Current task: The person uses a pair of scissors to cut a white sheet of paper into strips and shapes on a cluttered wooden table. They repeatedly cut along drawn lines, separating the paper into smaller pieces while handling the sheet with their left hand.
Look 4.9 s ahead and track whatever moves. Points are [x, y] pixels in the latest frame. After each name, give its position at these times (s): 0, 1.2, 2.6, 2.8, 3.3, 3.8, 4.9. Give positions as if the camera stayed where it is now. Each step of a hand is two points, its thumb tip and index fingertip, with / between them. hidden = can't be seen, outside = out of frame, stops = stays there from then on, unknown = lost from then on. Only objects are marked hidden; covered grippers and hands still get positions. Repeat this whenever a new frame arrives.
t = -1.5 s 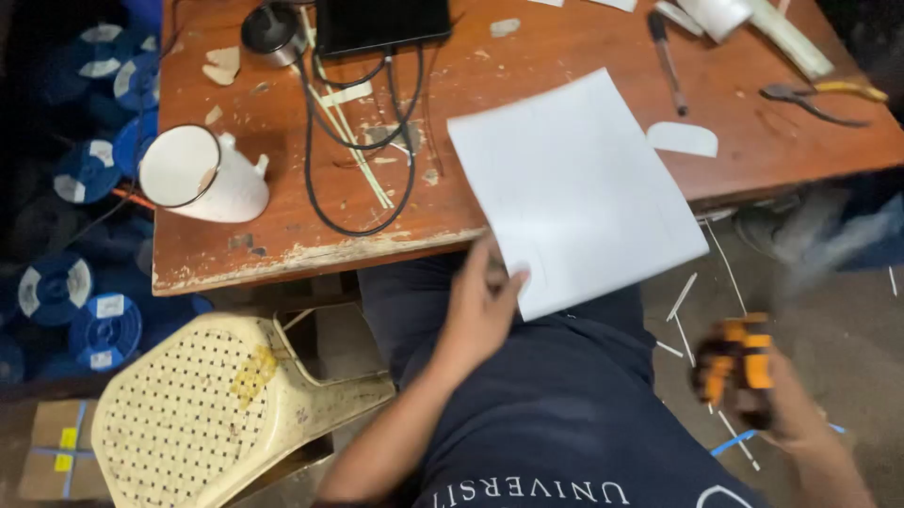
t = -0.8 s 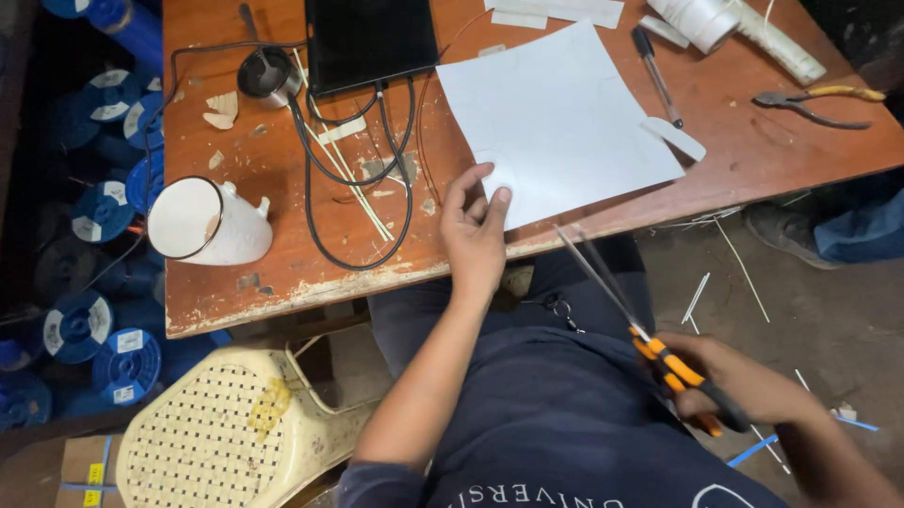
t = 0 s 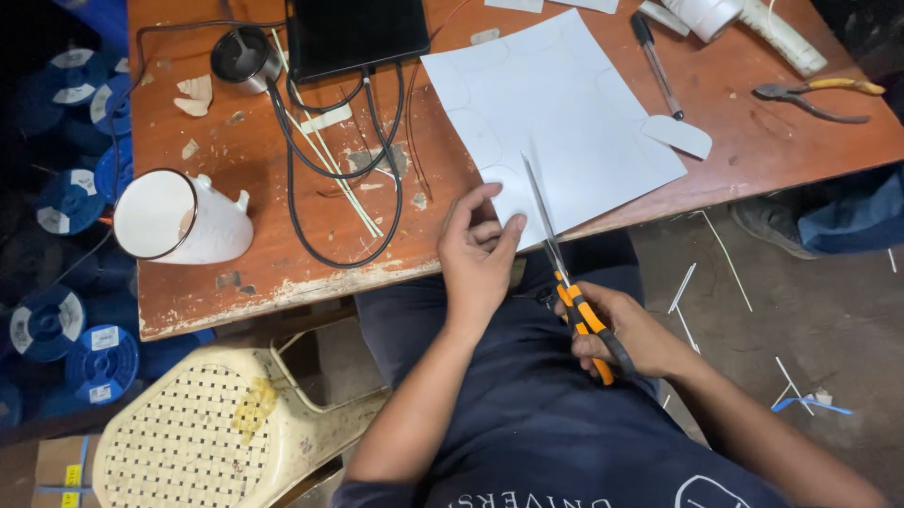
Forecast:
orange and black scissors: [568, 289] [571, 288] [565, 290] [561, 292] [553, 274] [551, 279] [564, 294]
large white paper sheet: [554, 124] [564, 123] [561, 121] [560, 123] [564, 111] [564, 100] [567, 100]
left hand: [518, 218]/[497, 188] [529, 216]/[499, 168] [521, 204]/[488, 143] [500, 168]/[481, 113] [501, 180]/[484, 120] [502, 178]/[480, 115] [512, 197]/[477, 128]
right hand: [565, 352]/[562, 322] [565, 341]/[561, 311] [555, 341]/[561, 325] [551, 343]/[559, 326] [541, 325]/[549, 310] [537, 319]/[546, 309] [530, 309]/[534, 294]

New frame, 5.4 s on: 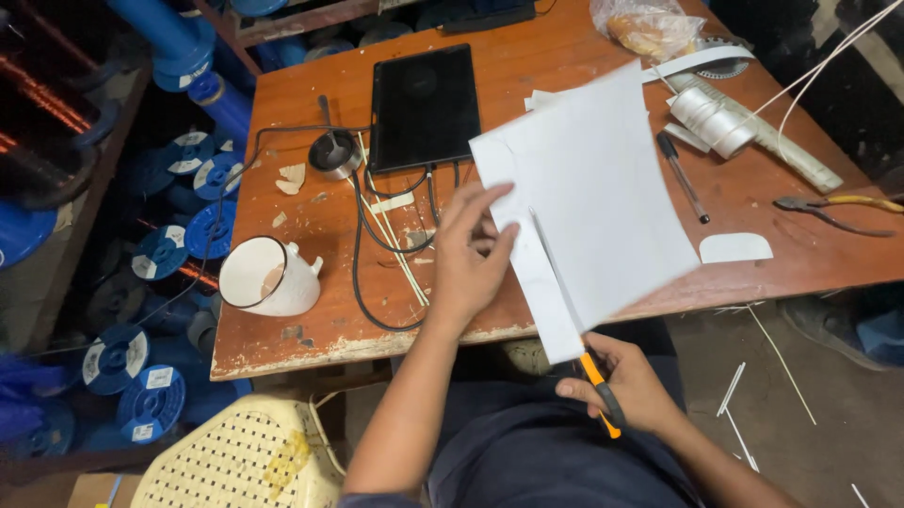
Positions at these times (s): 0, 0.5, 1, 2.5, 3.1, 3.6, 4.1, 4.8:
orange and black scissors: [590, 367] [593, 367] [590, 363] [585, 328] [577, 314] [577, 295] [571, 264] [566, 251]
large white paper sheet: [590, 200] [600, 204] [591, 202] [600, 203] [601, 203] [617, 210] [649, 223] [649, 218]
left hand: [514, 226]/[510, 188] [517, 239]/[512, 201] [517, 239]/[505, 184] [522, 266]/[507, 191] [516, 239]/[512, 191] [530, 248]/[525, 200] [537, 247]/[531, 198] [532, 241]/[532, 194]
right hand: [557, 387]/[557, 353] [553, 375]/[554, 351] [554, 379]/[559, 356] [552, 358]/[558, 326] [564, 372]/[560, 334] [566, 349]/[556, 321] [548, 300]/[547, 281] [552, 292]/[550, 276]

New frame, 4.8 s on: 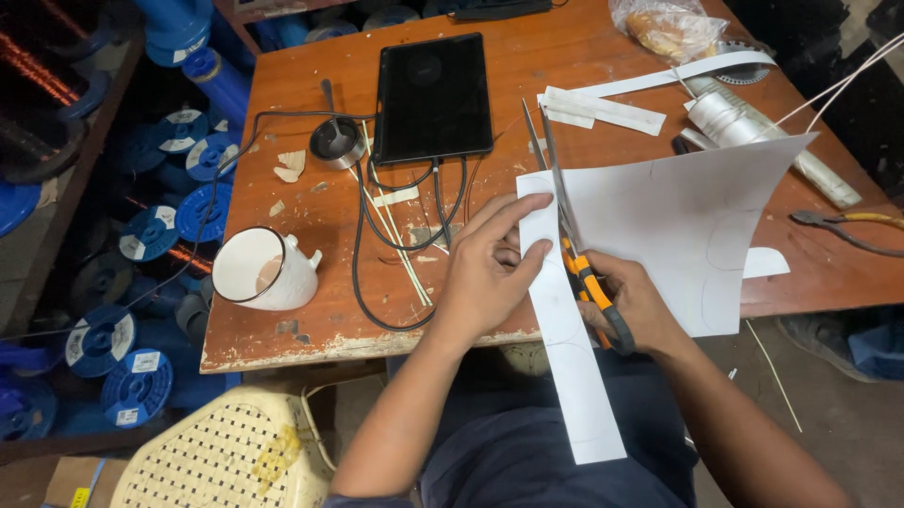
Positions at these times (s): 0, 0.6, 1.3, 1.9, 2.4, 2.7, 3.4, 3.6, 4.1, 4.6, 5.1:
orange and black scissors: [575, 257] [573, 248] [571, 244] [698, 193] [751, 302] [757, 325] [719, 352] [740, 352] [594, 396] [591, 379] [571, 350]
large white paper sheet: [667, 229] [656, 220] [626, 214] [626, 214] [650, 215] [671, 245] [640, 239] [602, 189] [569, 188] [566, 197] [600, 229]
long white paper strip: hidden [546, 299] [524, 257] [521, 240] [538, 314] stops
left hand: [542, 246]/[544, 197] [534, 229]/[544, 186] [527, 222]/[537, 180] [507, 185]/[479, 124] [597, 339]/[626, 287] [603, 300]/[611, 248] [561, 208]/[552, 159] [537, 170]/[538, 152] [514, 226]/[515, 198] [510, 234]/[464, 189] [537, 272]/[533, 245]
right hand: [559, 300]/[556, 281] [556, 295]/[562, 282] [554, 291]/[557, 270] [646, 228]/[658, 205] [714, 341]/[724, 305] [714, 360]/[724, 327] [684, 382]/[710, 343] [702, 395]/[706, 345] [598, 460]/[577, 409] [587, 440]/[580, 404] [562, 408]/[560, 377]

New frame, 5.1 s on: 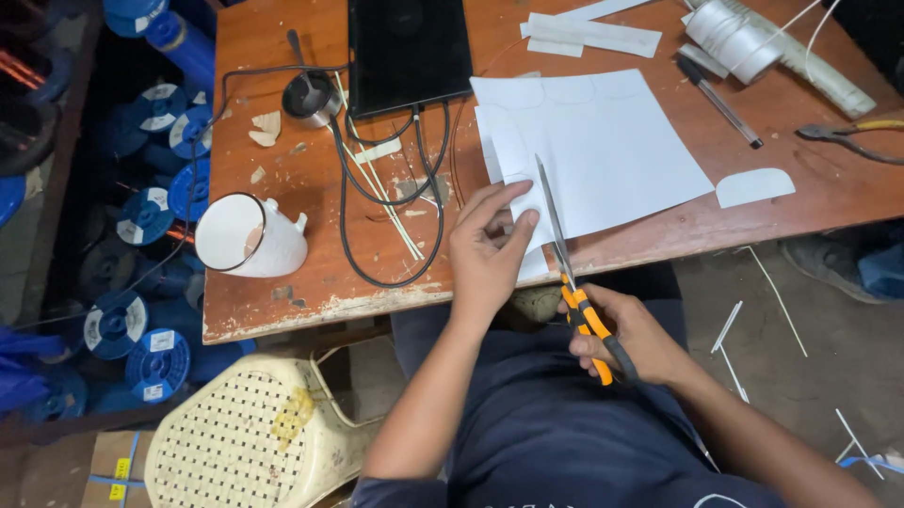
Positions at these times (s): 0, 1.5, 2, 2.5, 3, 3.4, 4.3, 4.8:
large white paper sheet: [590, 152] [574, 134] [570, 132] [562, 135] [564, 121] [568, 103] [605, 118] [582, 125]
left hand: [531, 213]/[525, 185] [530, 217]/[512, 185] [528, 216]/[510, 184] [525, 215]/[499, 156] [503, 204]/[480, 146] [504, 205]/[480, 145] [530, 216]/[507, 152] [531, 222]/[504, 155]
right hand: [564, 347]/[563, 319] [562, 338]/[561, 314] [561, 333]/[562, 311] [557, 334]/[560, 315] [559, 340]/[562, 318] [557, 337]/[560, 313] [556, 325]/[564, 304] [553, 326]/[560, 307]

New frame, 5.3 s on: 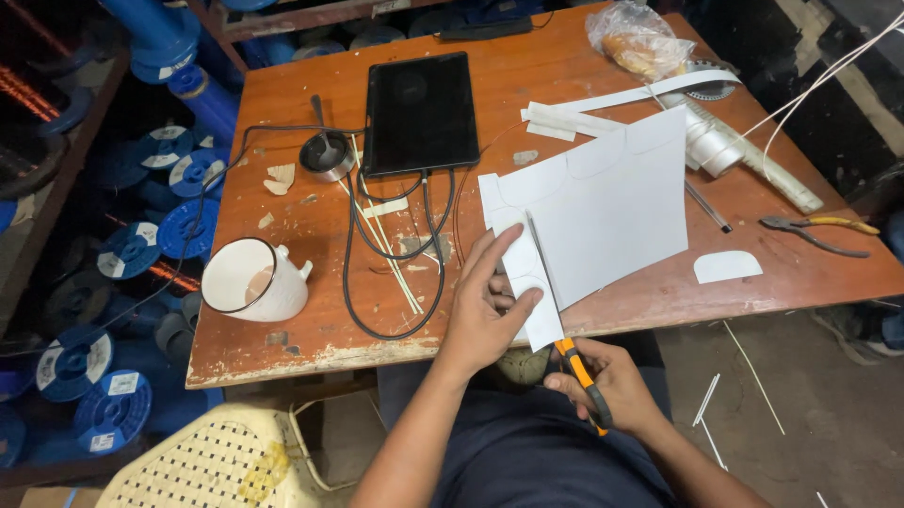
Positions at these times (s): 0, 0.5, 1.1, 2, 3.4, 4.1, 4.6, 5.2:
orange and black scissors: [566, 350] [566, 350] [578, 343] [593, 309] [589, 290] [580, 304] [581, 308] [589, 307]
large white paper sheet: [600, 209] [605, 206] [631, 250] [634, 275] [654, 259] [645, 253] [651, 252] [587, 95]
shorter white paper strip: hidden hidden hidden [503, 301] [472, 272] [506, 300] stops
left hand: [537, 292]/[517, 231] [536, 294]/[518, 233] [507, 267]/[515, 232] [515, 280]/[538, 236] [486, 254]/[485, 191] [537, 237]/[565, 162] [538, 219]/[587, 199] [539, 175]/[537, 173]
right hand: [544, 379]/[554, 365] [543, 383]/[554, 368] [570, 396]/[566, 361] [586, 365]/[585, 328] [586, 331]/[593, 321] [592, 351]/[572, 332] [598, 356]/[572, 329] [606, 358]/[582, 329]

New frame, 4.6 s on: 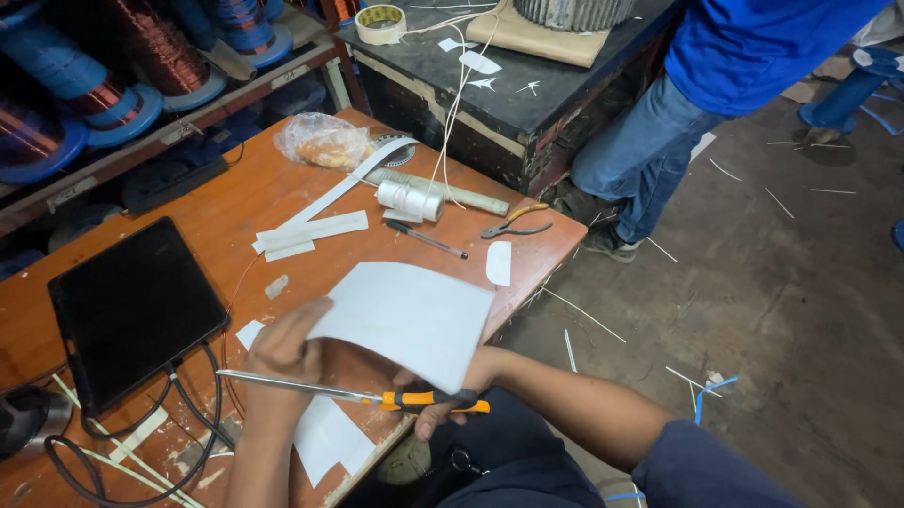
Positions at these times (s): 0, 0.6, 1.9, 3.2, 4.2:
large white paper sheet: [410, 317] [262, 233] [222, 231] stops
left hand: [303, 347]/[332, 306] [267, 318]/[272, 311] [272, 322]/[236, 301] stops

